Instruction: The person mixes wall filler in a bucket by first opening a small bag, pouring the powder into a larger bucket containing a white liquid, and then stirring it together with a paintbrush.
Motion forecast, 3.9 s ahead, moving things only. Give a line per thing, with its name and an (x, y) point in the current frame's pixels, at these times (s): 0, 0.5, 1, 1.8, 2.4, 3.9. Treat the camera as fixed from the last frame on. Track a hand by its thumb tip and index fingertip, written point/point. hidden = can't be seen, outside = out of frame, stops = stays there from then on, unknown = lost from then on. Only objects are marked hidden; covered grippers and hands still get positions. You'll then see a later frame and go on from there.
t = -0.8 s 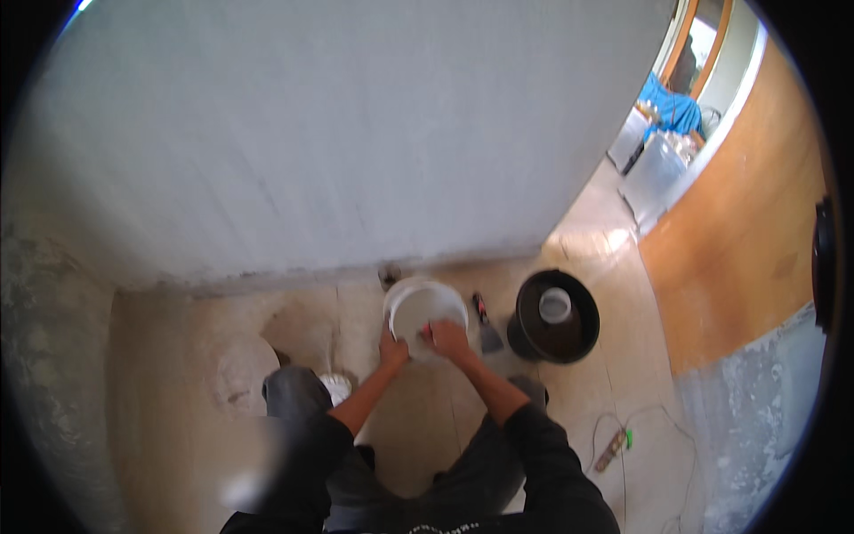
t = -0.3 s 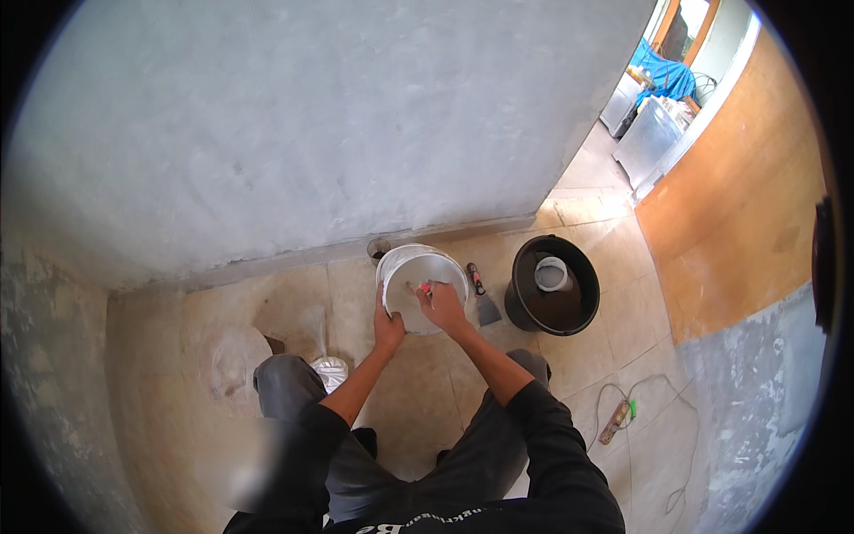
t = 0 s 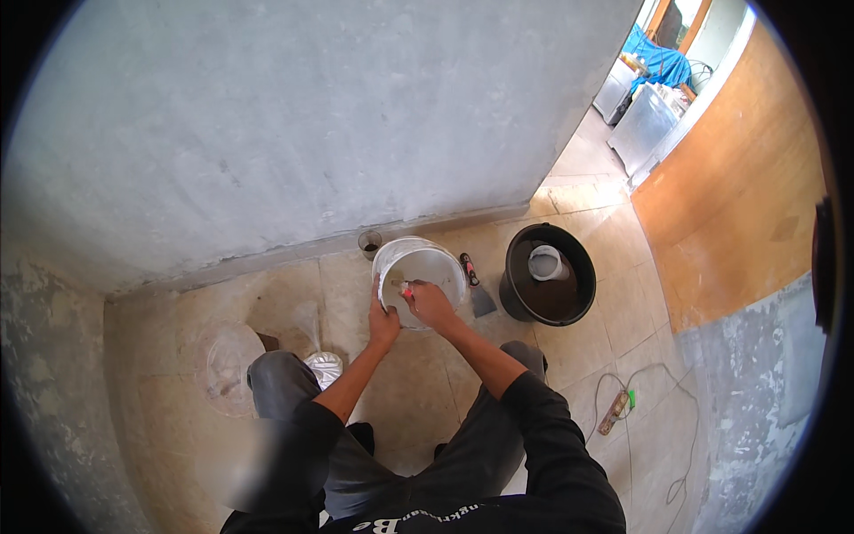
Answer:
white plastic bucket: (419, 283) (418, 283) (418, 278) (429, 279) (429, 280) (401, 266)
red-handled paintbrush: (407, 292) (403, 294) (425, 283) (423, 278) (425, 286) (445, 267)
left hand: (387, 310)/(376, 276) (389, 315)/(379, 282) (387, 309)/(376, 274) (395, 309)/(385, 273) (395, 310)/(385, 272) (367, 298)/(352, 262)
right hand: (406, 290)/(411, 290) (404, 293)/(406, 289) (422, 281)/(428, 283) (421, 282)/(427, 286) (420, 290)/(431, 293) (437, 273)/(440, 266)

